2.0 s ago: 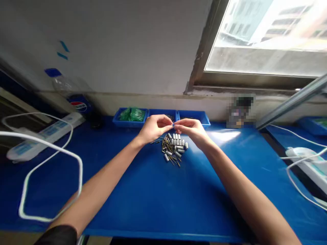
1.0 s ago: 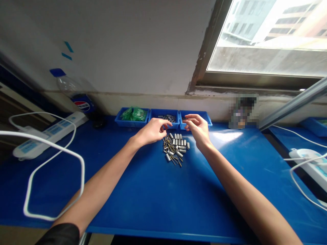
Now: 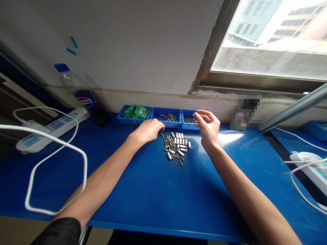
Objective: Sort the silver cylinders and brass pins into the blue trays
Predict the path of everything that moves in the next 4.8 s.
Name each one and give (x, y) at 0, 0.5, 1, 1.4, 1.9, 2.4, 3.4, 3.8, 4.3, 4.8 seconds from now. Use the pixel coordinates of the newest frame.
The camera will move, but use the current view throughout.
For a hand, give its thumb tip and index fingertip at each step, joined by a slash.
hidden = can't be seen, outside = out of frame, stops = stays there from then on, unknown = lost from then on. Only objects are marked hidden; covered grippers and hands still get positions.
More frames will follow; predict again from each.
brass pin: (162, 135) (164, 136) (176, 124) hidden hidden hidden hidden hidden hidden hidden
left hand: (156, 132)/(163, 132) (160, 133)/(163, 135) (175, 126)/(173, 125) (166, 134)/(171, 134) (167, 131)/(172, 130) (176, 127)/(178, 121) (171, 125)/(171, 128) (173, 125)/(173, 128) (171, 127)/(172, 129) (169, 135)/(172, 134)
right hand: (196, 114)/(197, 113) (192, 117)/(192, 115) (179, 124)/(178, 124) (194, 115)/(196, 112) (189, 118)/(189, 117) (178, 126)/(177, 126) (231, 124)/(239, 122) (228, 122)/(232, 120) (226, 122)/(236, 121) (222, 122)/(236, 120)

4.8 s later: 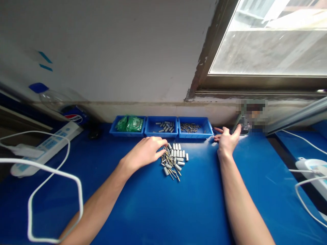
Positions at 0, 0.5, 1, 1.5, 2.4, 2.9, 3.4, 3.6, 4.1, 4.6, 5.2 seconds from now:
brass pin: hidden hidden hidden hidden (158, 155) (159, 154) (159, 154) (159, 155) (159, 151) (160, 152) (168, 153)
left hand: (165, 150)/(168, 148) (165, 154)/(167, 152) (161, 157)/(164, 154) (162, 160)/(165, 157) (155, 152)/(160, 149) (156, 155)/(162, 151) (155, 154)/(160, 150) (152, 153)/(159, 149) (152, 154)/(159, 147) (158, 154)/(162, 151) (168, 157)/(167, 152)
right hand: (223, 129)/(238, 125) (226, 128)/(240, 126) (227, 130)/(243, 124) (179, 150)/(175, 143) (183, 151)/(179, 144) (182, 152)/(178, 146) (183, 151)/(179, 145) (182, 151)/(179, 145) (181, 152)/(178, 146) (181, 151)/(178, 146) (172, 157)/(172, 146)

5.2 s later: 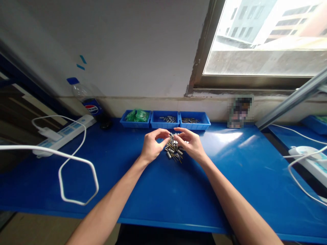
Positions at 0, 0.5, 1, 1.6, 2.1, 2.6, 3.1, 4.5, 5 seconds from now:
brass pin: (171, 135) (173, 135) (189, 120) hidden hidden hidden hidden hidden hidden
left hand: (170, 139)/(170, 135) (170, 136)/(171, 135) (161, 139)/(167, 138) (172, 134)/(168, 131) (176, 136)/(173, 133) (168, 140)/(170, 138) (167, 138)/(168, 136) (167, 136)/(168, 134) (162, 140)/(167, 137)
right hand: (174, 137)/(174, 130) (176, 134)/(175, 135) (191, 120)/(192, 116) (184, 130)/(183, 127) (178, 134)/(177, 135) (186, 129)/(188, 120) (186, 131)/(185, 127) (181, 132)/(181, 127) (184, 131)/(184, 126)

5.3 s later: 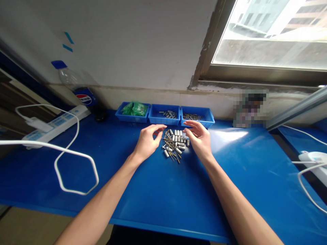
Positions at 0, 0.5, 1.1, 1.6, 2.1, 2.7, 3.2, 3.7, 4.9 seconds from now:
brass pin: (163, 131) (173, 135) hidden hidden hidden hidden hidden hidden hidden
brass pin: hidden hidden hidden (162, 136) (172, 135) (175, 135) hidden hidden hidden
left hand: (163, 133)/(167, 128) (170, 136)/(171, 123) (161, 140)/(165, 135) (161, 136)/(165, 134) (172, 136)/(170, 131) (171, 139)/(172, 132) (164, 138)/(168, 136) (160, 134)/(167, 133) (160, 141)/(166, 140)
right hand: (185, 129)/(186, 124) (176, 135)/(175, 130) (186, 128)/(188, 118) (186, 128)/(187, 122) (181, 132)/(179, 127) (178, 134)/(177, 133) (188, 127)/(186, 125) (188, 126)/(186, 125) (187, 127)/(188, 119)

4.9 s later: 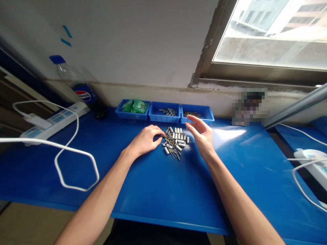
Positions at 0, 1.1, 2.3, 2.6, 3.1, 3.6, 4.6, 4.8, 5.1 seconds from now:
brass pin: hidden hidden hidden (164, 130) (173, 133) hidden hidden hidden hidden
brass pin: hidden hidden hidden hidden hidden hidden (165, 134) (168, 132) (173, 134)
left hand: (161, 138)/(166, 137) (165, 128)/(162, 125) (160, 134)/(165, 133) (162, 131)/(167, 128) (170, 136)/(174, 126) (168, 135)/(170, 131) (163, 136)/(168, 134) (167, 135)/(169, 130) (170, 134)/(172, 131)
right hand: (187, 124)/(189, 117) (184, 127)/(182, 123) (185, 126)/(185, 120) (185, 127)/(185, 121) (175, 136)/(174, 134) (185, 125)/(184, 124) (188, 125)/(187, 123) (185, 127)/(184, 124) (176, 134)/(175, 132)

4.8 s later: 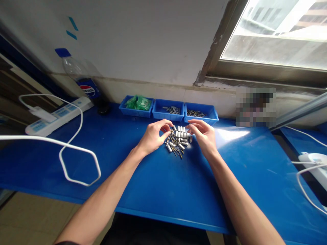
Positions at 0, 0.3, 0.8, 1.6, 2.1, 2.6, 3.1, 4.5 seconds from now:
left hand: (170, 132)/(173, 127) (174, 132)/(176, 129) (169, 133)/(174, 130) (168, 131)/(172, 130) (164, 130)/(168, 130) (161, 129)/(169, 125) (169, 128)/(176, 115) (167, 132)/(170, 131)
right hand: (189, 125)/(188, 122) (181, 132)/(179, 131) (204, 120)/(207, 112) (234, 119)/(239, 116) (235, 121)/(238, 118) (205, 119)/(208, 110) (180, 130)/(178, 125) (189, 123)/(189, 118)

